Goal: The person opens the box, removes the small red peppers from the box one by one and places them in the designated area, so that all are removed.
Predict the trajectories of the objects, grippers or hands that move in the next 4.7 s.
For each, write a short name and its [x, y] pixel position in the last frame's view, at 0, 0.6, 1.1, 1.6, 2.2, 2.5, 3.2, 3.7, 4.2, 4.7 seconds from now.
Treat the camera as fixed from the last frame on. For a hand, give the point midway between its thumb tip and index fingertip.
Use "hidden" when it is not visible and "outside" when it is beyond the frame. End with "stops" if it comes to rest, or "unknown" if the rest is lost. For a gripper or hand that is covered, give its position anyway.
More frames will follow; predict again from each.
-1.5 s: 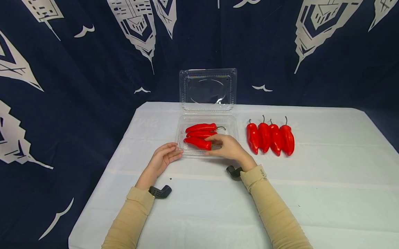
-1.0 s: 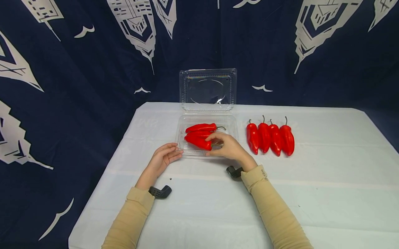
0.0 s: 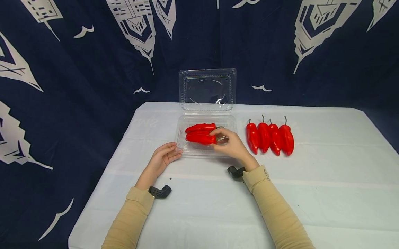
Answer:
small red pepper: [203, 139] [208, 132] [218, 123] [231, 116] [249, 114] [260, 115] [281, 116] [297, 119] [304, 123] [305, 127]
right hand: [216, 140] [222, 132] [235, 124] [249, 118] [264, 113] [275, 110] [295, 108] [309, 109] [317, 112] [317, 116]

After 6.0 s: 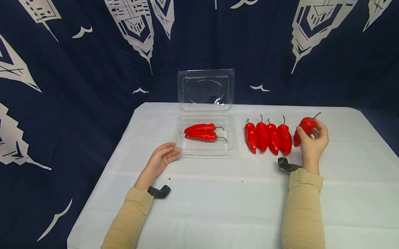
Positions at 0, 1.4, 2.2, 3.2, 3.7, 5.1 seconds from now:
small red pepper: [304, 129] [299, 134] [294, 135] stops
right hand: [313, 122] [308, 130] [305, 132] [308, 130] [309, 120] [261, 113]

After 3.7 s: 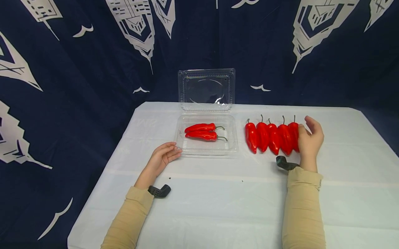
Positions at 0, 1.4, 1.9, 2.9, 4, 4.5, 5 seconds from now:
right hand: [310, 120] [262, 113] [240, 120] [218, 130] [215, 132] [213, 134] [213, 137]

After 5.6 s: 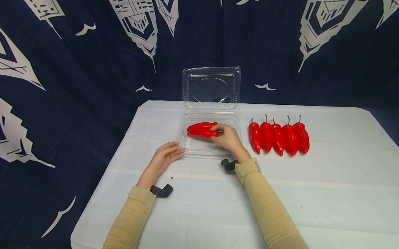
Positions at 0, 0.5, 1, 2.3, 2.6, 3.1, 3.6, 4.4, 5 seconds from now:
small red pepper: [204, 132] [207, 129] [215, 126] [253, 110] [262, 109] [278, 111] [296, 116] [317, 122] [326, 131]
right hand: [216, 134] [220, 132] [230, 130] [272, 113] [281, 111] [300, 110] [317, 111] [338, 115] [346, 118]

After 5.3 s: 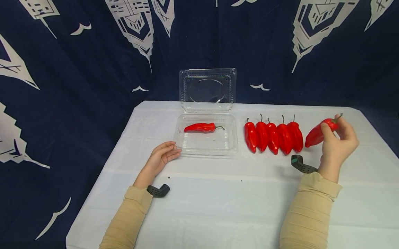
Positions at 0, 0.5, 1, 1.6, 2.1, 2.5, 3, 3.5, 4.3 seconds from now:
small red pepper: [319, 133] [318, 136] [318, 136] [316, 136] [312, 136] [311, 137] [309, 137] stops
right hand: [336, 119] [331, 124] [329, 126] [325, 130] [321, 132] [319, 133] stops

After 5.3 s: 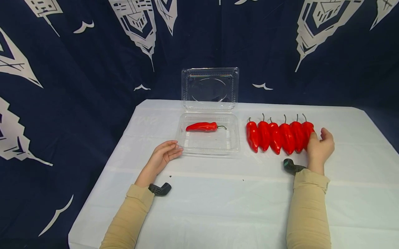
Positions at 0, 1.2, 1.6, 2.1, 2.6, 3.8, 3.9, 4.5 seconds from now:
right hand: [325, 130] [304, 110] [287, 108] [261, 111] [241, 118] [226, 124] [225, 124] [219, 124]

